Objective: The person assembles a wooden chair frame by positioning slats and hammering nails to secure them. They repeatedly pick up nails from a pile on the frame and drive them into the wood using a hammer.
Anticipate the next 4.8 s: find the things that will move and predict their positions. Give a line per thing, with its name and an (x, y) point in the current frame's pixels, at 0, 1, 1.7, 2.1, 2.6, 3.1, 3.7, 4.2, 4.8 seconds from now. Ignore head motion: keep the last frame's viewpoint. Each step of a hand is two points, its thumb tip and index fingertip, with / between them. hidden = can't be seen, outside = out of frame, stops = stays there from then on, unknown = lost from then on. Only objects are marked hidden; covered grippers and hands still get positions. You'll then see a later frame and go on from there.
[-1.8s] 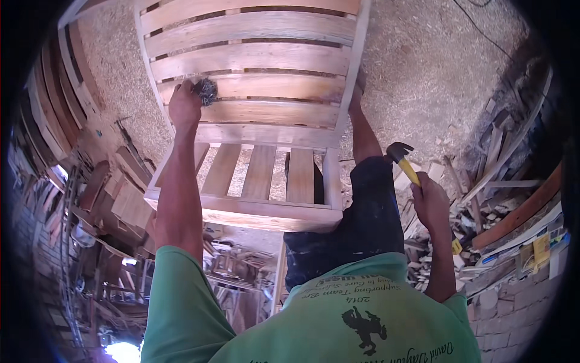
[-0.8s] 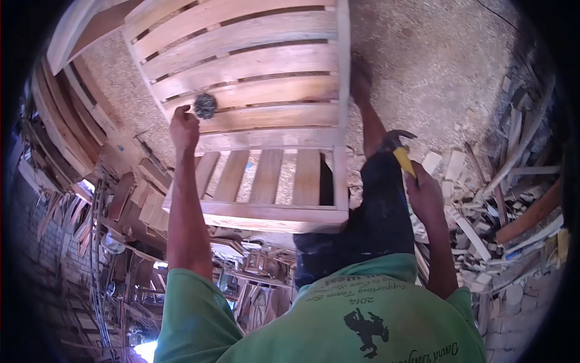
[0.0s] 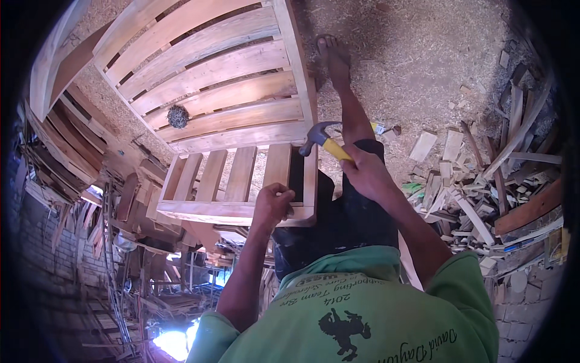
claw hammer with yellow and black handle: (336, 150) (320, 161) (319, 167) (326, 159) (323, 186) (305, 195) (320, 185) (325, 144) (324, 148)
left hand: (291, 191)/(290, 195) (292, 198)/(286, 205) (291, 200)/(289, 203) (290, 202)/(285, 204) (274, 206)/(260, 193) (274, 203)/(262, 204) (272, 202)/(261, 202) (265, 205)/(261, 202) (265, 207)/(257, 195)
right hand: (345, 161)/(346, 154) (326, 169)/(316, 158) (325, 172)/(315, 161) (334, 171)/(324, 158) (335, 202)/(322, 176) (318, 211)/(302, 187) (332, 197)/(319, 173) (330, 152)/(323, 143) (326, 158)/(322, 150)

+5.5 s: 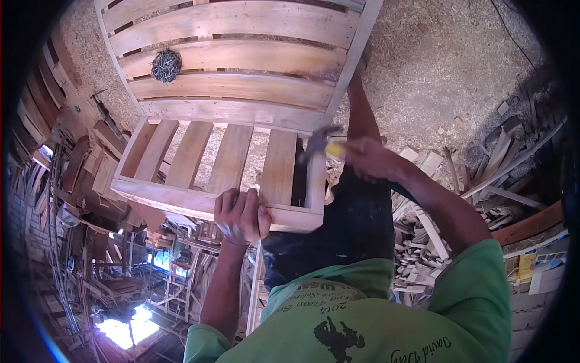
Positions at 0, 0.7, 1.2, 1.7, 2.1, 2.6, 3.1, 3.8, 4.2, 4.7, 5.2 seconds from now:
claw hammer with yellow and black handle: (336, 149) (329, 171) (327, 177) (337, 145) (325, 179) (330, 156) (335, 152) (334, 182) (329, 193) (302, 153) (305, 162)
small metal nail: hidden hidden hidden hidden hidden hidden hidden hidden (160, 66) (143, 115) (240, 188)
left hand: (263, 206)/(254, 191) (263, 205)/(255, 193) (262, 208)/(255, 193) (262, 207)/(255, 193) (263, 207)/(256, 194) (262, 206)/(255, 194) (262, 206)/(256, 194) (201, 133)/(191, 124) (159, 63)/(157, 61) (142, 115)/(142, 110) (231, 193)/(232, 188)
right hand: (337, 170)/(327, 160) (339, 168)/(329, 162) (339, 164)/(331, 157) (339, 165)/(329, 156) (334, 173)/(328, 169) (337, 174)/(328, 167) (340, 170)/(332, 163) (343, 187)/(334, 178) (337, 196)/(327, 186) (311, 166)/(302, 145) (313, 175)/(304, 153)

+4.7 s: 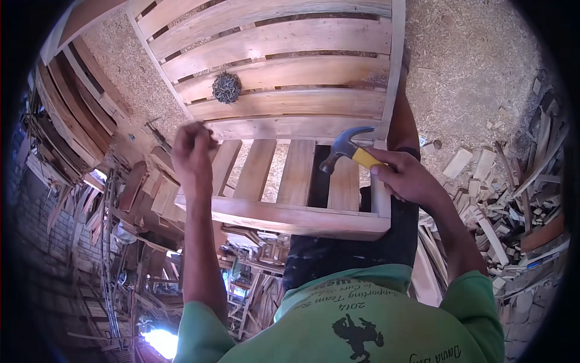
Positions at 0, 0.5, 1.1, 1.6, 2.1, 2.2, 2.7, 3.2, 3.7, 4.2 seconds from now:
claw hammer with yellow and black handle: (365, 159) (368, 169) (349, 168) (346, 159) (351, 173) (356, 160) (307, 153) (261, 185) (270, 192) (376, 151)
small metal nail: (208, 132) (308, 198) (309, 201) (309, 201) hidden hidden hidden hidden hidden hidden
left hand: (208, 131)/(207, 128) (300, 202)/(300, 199) (312, 206)/(303, 210) (310, 207)/(305, 209) (310, 209)/(305, 207) (300, 222)/(294, 207) (254, 225)/(230, 201) (251, 218)/(236, 196) (249, 215)/(236, 195) (284, 226)/(261, 200)
right hand: (375, 171)/(364, 152) (377, 180)/(367, 160) (361, 173)/(347, 161) (355, 168)/(341, 160) (361, 178)/(350, 167) (367, 171)/(355, 153) (322, 174)/(304, 132) (277, 203)/(257, 175) (286, 204)/(268, 177) (379, 169)/(371, 140)

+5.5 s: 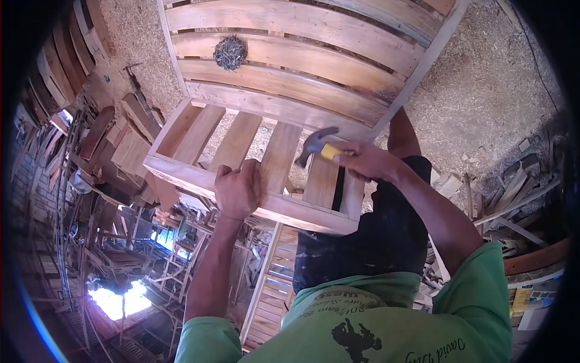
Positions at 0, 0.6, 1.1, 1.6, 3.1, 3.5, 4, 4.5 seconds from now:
claw hammer with yellow and black handle: (333, 152) (343, 140) (335, 158) (328, 181) (325, 175) (327, 177) (335, 144) (299, 161)
right hand: (337, 160)/(327, 148) (337, 158)/(331, 144) (338, 165)/(335, 149) (338, 176)/(334, 158) (329, 181)/(323, 168) (330, 180)/(324, 164) (335, 157)/(334, 140) (306, 173)/(302, 149)

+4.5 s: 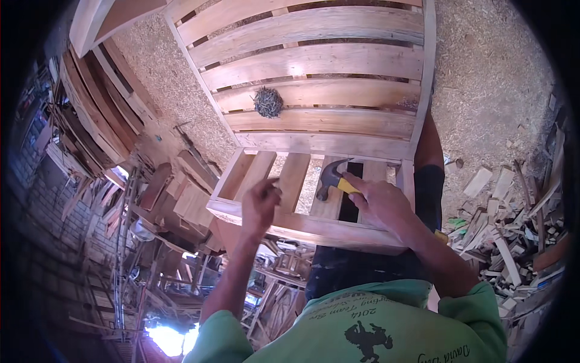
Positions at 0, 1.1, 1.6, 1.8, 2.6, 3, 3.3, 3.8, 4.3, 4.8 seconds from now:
claw hammer with yellow and black handle: (348, 186) (336, 169) (329, 184) (336, 171) (326, 178) (250, 184) (240, 187) (244, 189) (280, 157) (332, 181)
small metal nail: (276, 185) (297, 207) (298, 207) (298, 207) hidden hidden hidden hidden hidden hidden
left hand: (277, 187)/(279, 183) (296, 209)/(292, 213) (298, 210)/(291, 214) (299, 211)/(291, 215) (224, 202)/(208, 208) (224, 195)/(214, 201) (225, 195)/(216, 203) (226, 193)/(215, 203) (223, 193)/(216, 202) (222, 194)/(216, 203)
right hand: (356, 196)/(348, 175) (341, 177)/(336, 158) (335, 188)/(330, 173) (335, 188)/(329, 174) (331, 188)/(321, 164) (261, 197)/(249, 174) (253, 197)/(239, 176) (255, 194)/(241, 176) (286, 168)/(278, 152) (337, 174)/(336, 167)

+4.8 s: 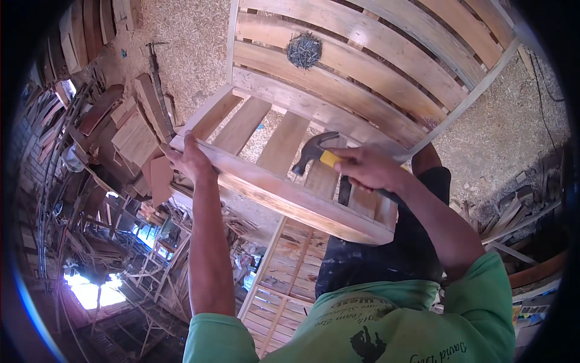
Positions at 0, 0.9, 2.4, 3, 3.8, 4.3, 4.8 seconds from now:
claw hammer with yellow and black handle: (332, 159) (347, 138) (346, 139) (342, 141) (344, 141) (334, 163) (331, 168)
left hand: (190, 133)/(176, 143) (188, 135)/(175, 142) (185, 137)/(175, 141) (186, 141)/(175, 145) (186, 141)/(175, 146) (185, 141)/(178, 146) (259, 74)/(256, 67)
right hand: (343, 155)/(338, 146) (342, 149)/(338, 144) (339, 161)/(332, 147) (337, 158)/(333, 153) (340, 152)/(336, 146) (336, 164)/(335, 164) (338, 174)/(330, 159)

